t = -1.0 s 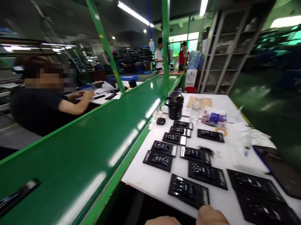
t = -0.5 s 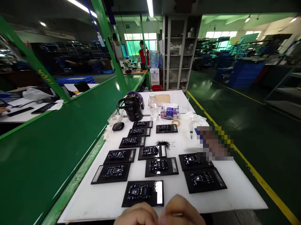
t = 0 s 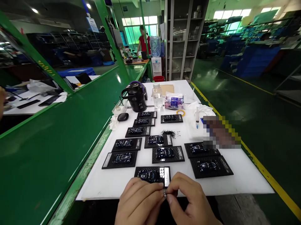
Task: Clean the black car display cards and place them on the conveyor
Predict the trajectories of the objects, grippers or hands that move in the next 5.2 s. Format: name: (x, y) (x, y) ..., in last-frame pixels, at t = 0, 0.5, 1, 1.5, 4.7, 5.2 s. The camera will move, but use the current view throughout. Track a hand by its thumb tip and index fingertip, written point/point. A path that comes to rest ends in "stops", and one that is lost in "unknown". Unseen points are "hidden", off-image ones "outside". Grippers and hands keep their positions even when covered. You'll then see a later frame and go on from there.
black car display card: (152, 176) (152, 176) (152, 176) (153, 177) (176, 112) (176, 112)
black car display card: (127, 144) (127, 144) (127, 144) (127, 144) (123, 146) (138, 185)
right hand: (173, 196)/(171, 202) (173, 212)/(167, 216) (173, 219)/outside (172, 191)/(167, 185) (139, 151)/(135, 141) (165, 201)/(154, 188)

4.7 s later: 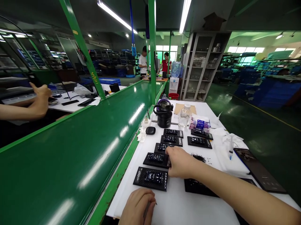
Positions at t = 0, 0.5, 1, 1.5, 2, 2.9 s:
black car display card: (158, 160) (175, 211) (180, 208) (179, 206) stops
left hand: (153, 199)/(156, 200) (152, 190)/(154, 190) (171, 211)/(177, 210) (169, 204)/(165, 193) (170, 204)/(162, 188) (168, 202)/(161, 186)
right hand: (173, 169)/(169, 158) outside/(193, 220) outside/(181, 208) outside/(176, 208) outside/(176, 211) outside/(176, 211)

